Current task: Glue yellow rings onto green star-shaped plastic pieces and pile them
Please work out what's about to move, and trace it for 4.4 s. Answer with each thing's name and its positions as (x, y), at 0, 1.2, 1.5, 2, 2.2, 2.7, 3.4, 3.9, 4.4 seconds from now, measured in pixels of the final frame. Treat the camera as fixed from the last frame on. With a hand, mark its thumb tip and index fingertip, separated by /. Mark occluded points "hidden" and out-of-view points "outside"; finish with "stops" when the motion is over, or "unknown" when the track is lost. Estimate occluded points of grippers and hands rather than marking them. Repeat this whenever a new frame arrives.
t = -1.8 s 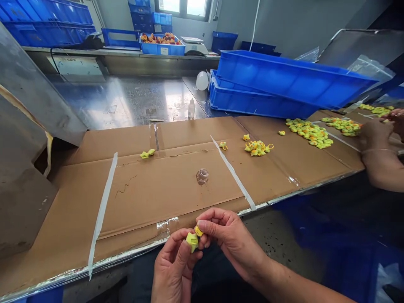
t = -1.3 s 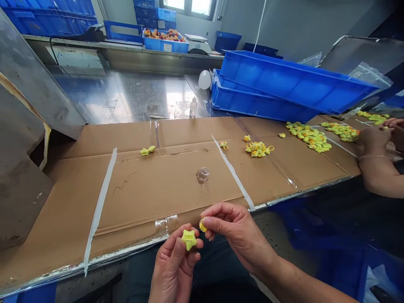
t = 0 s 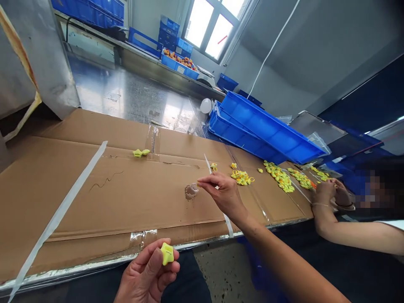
green star-shaped plastic piece: (167, 253) (167, 255) (175, 244) (177, 246) (178, 246) (178, 244) (177, 249) (178, 252) (172, 256)
yellow plastic ring: (199, 184) (197, 186) (204, 183) (200, 184) (200, 185) (209, 192) (182, 238) (181, 243) (180, 247)
left hand: (170, 249)/(168, 241) (168, 248)/(170, 242) (180, 241)/(176, 232) (180, 240)/(176, 236) (181, 241)/(176, 237) (181, 240)/(178, 233) (178, 246)/(176, 237) (178, 248)/(177, 239) (172, 249)/(176, 246)
right hand: (199, 182)/(197, 184) (198, 184)/(196, 186) (205, 178)/(204, 178) (201, 181)/(199, 182) (201, 183)/(199, 183) (209, 188)/(208, 189) (179, 235)/(180, 233) (179, 240)/(177, 242) (178, 254)/(175, 235)

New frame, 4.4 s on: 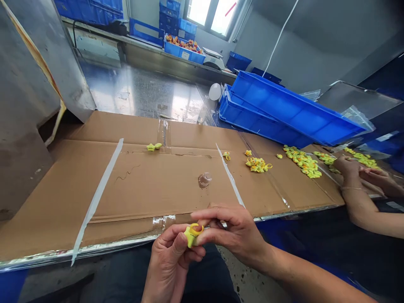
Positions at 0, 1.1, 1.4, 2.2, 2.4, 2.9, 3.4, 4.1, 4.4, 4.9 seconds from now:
green star-shaped plastic piece: (190, 237) hidden hidden (196, 255) (198, 257) (196, 248) (195, 242) (190, 236) (194, 237) (188, 231)
yellow plastic ring: (196, 229) (199, 248) (200, 246) (209, 255) (211, 253) (217, 237) (213, 222) (208, 228) (207, 228) (218, 180)
right hand: (195, 234)/(191, 219) (207, 288)/(209, 232) (207, 287)/(203, 226) (213, 262)/(206, 252) (214, 256)/(205, 249) (214, 238)/(211, 233) (212, 219)/(212, 219) (206, 225)/(204, 224) (206, 225)/(204, 225) (217, 179)/(216, 181)

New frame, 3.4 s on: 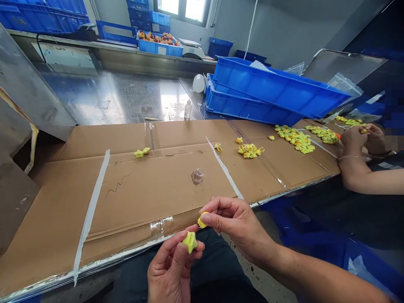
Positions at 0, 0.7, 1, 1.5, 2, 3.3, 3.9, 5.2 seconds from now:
green star-shaped plastic piece: (190, 242) (185, 237) (188, 237) (183, 231) (182, 232) (184, 229) (184, 233) (181, 243)
yellow plastic ring: (203, 221) (198, 227) (197, 227) (207, 176) (199, 171) (192, 212) (186, 226) (183, 232)
left hand: (189, 242)/(186, 233) (192, 243)/(179, 225) (196, 243)/(183, 226) (191, 234)/(180, 223) (188, 236)/(179, 224) (192, 231)/(181, 220) (194, 236)/(180, 228) (184, 246)/(183, 234)
right hand: (201, 218)/(203, 216) (195, 224)/(194, 224) (196, 224)/(194, 225) (205, 176)/(206, 177) (201, 168)/(200, 171) (192, 207)/(193, 205) (184, 224)/(184, 223) (199, 215)/(188, 208)

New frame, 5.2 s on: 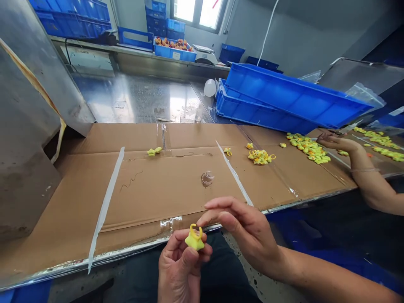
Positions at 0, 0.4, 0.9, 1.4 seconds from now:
green star-shaped plastic piece: (194, 242) (200, 247) (205, 254) (207, 272)
yellow plastic ring: (196, 231) (201, 234) (209, 242) (216, 266)
left hand: (199, 244)/(195, 233) (204, 250)/(199, 235) (209, 256)/(209, 246) (219, 289)/(204, 257)
right hand: (214, 216)/(204, 208) (221, 222)/(209, 222) (237, 239)/(222, 236) (251, 254)/(236, 238)

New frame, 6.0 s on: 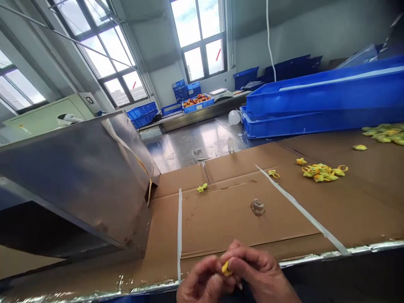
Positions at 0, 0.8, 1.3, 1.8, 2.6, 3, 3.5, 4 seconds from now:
green star-shaped plastic piece: (200, 189) (220, 210) (231, 225) (247, 246) (244, 251) (244, 251) (245, 252) (245, 248)
yellow plastic ring: (227, 268) (306, 223) (280, 206) (259, 199) (257, 201) (259, 202) (259, 201) (262, 198)
left hand: (214, 259)/(213, 251) (219, 214)/(211, 209) unknown
right hand: (229, 253)/(222, 258) (306, 215)/(302, 217) (279, 200)/(278, 202) (259, 197)/(258, 199) (257, 198)/(256, 201) (259, 197)/(259, 200) (259, 197)/(257, 200) (261, 195)/(261, 197)

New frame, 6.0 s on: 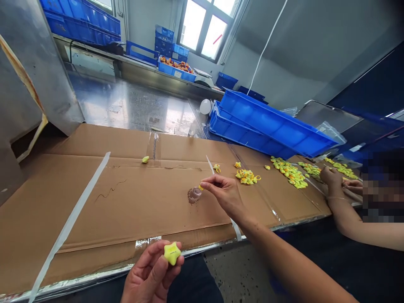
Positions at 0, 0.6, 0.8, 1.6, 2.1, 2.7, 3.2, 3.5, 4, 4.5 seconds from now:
green star-shaped plastic piece: (172, 252) (173, 251) (174, 251) (175, 241) (176, 235) (179, 239) (177, 250) (178, 249) (173, 244) (162, 250)
yellow plastic ring: (201, 187) (202, 186) (203, 186) (206, 184) (204, 193) (204, 187) (202, 188) (203, 190) (199, 213) (181, 233)
right hand: (203, 181)/(202, 183) (202, 183)/(202, 184) (204, 182)/(204, 183) (206, 179)/(206, 181) (204, 187)/(204, 188) (204, 182)/(204, 185) (202, 185)/(202, 188) (203, 186)/(203, 190) (198, 208)/(199, 208) (180, 226)/(180, 228)

